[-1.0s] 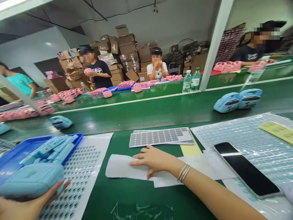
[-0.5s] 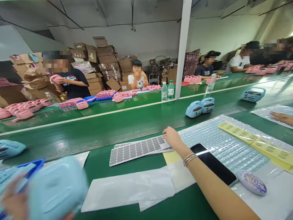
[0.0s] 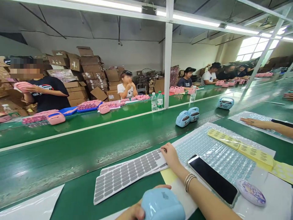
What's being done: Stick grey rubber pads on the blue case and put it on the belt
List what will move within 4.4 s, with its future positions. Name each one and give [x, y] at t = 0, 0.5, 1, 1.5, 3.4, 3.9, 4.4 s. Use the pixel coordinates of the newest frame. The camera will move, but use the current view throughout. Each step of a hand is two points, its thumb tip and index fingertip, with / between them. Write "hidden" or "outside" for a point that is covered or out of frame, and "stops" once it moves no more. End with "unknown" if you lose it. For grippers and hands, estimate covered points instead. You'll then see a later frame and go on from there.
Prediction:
light blue plastic case: [163, 207] [162, 207] [163, 206] [163, 211] outside outside outside
left hand: [142, 218]/[170, 187] [143, 218]/[168, 187] [142, 216]/[167, 187] [150, 216]/[175, 189] outside unknown
right hand: [159, 147]/[161, 149] [160, 148]/[162, 150] [160, 149]/[162, 150] [158, 151]/[160, 154] outside outside outside/[199, 179]

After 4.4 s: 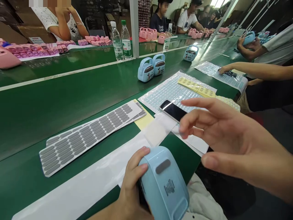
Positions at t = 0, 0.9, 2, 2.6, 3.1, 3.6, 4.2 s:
light blue plastic case: [163, 183] [157, 176] [158, 178] [157, 177] stops
grey oblong rubber pad: [163, 166] [153, 152] [156, 154] [156, 153] [154, 151] stops
grey oblong rubber pad: [192, 190] [172, 178] [168, 198] [167, 195] [168, 191] [173, 192] [168, 194]
left hand: [173, 208]/[145, 166] [172, 211]/[136, 150] [173, 212]/[141, 152] [173, 209]/[140, 151] [173, 209]/[140, 149] [170, 201]/[141, 152] [170, 197]/[140, 148]
right hand: [187, 157]/[180, 109] [171, 166]/[165, 134] [178, 182]/[160, 146] [179, 183]/[166, 143] [175, 184]/[165, 152] [164, 200]/[159, 140] [167, 183]/[158, 140]

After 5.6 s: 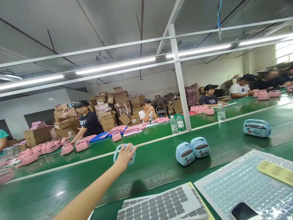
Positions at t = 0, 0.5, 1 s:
light blue plastic case: [125, 154] [115, 157] [122, 164]
left hand: [128, 161]/[136, 148] [125, 161]/[127, 158] [134, 176]/[137, 169]

